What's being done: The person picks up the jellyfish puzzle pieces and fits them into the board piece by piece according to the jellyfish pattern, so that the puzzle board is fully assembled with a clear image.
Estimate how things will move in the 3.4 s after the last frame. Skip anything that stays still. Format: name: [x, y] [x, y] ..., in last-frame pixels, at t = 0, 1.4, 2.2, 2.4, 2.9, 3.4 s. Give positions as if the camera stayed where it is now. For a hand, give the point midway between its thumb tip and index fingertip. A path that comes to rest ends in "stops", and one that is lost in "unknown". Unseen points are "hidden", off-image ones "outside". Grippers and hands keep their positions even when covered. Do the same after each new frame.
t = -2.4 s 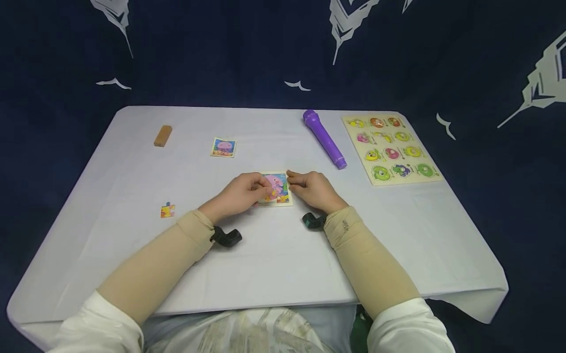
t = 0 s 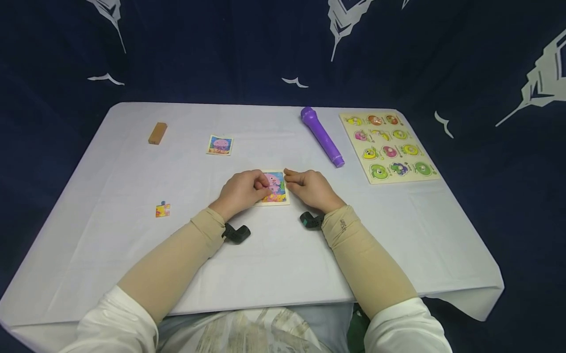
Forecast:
yellow puzzle piece with blue tab: [163, 210] [163, 208] [177, 207] [191, 204] [251, 195] [256, 196]
left hand: [275, 190] [171, 207] [184, 196] [200, 192] [256, 186] [263, 189]

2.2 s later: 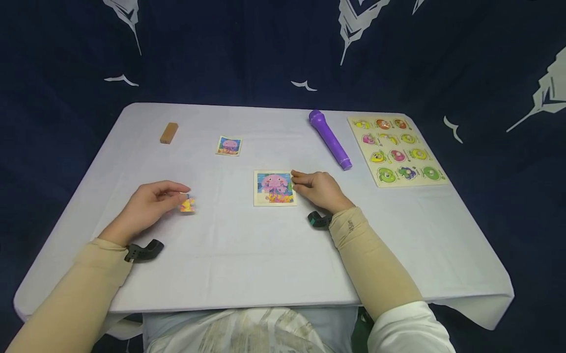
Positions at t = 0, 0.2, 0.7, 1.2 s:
yellow puzzle piece with blue tab: [187, 205] [201, 203] [259, 195] [264, 196]
left hand: [194, 195] [209, 191] [264, 186] [270, 190]

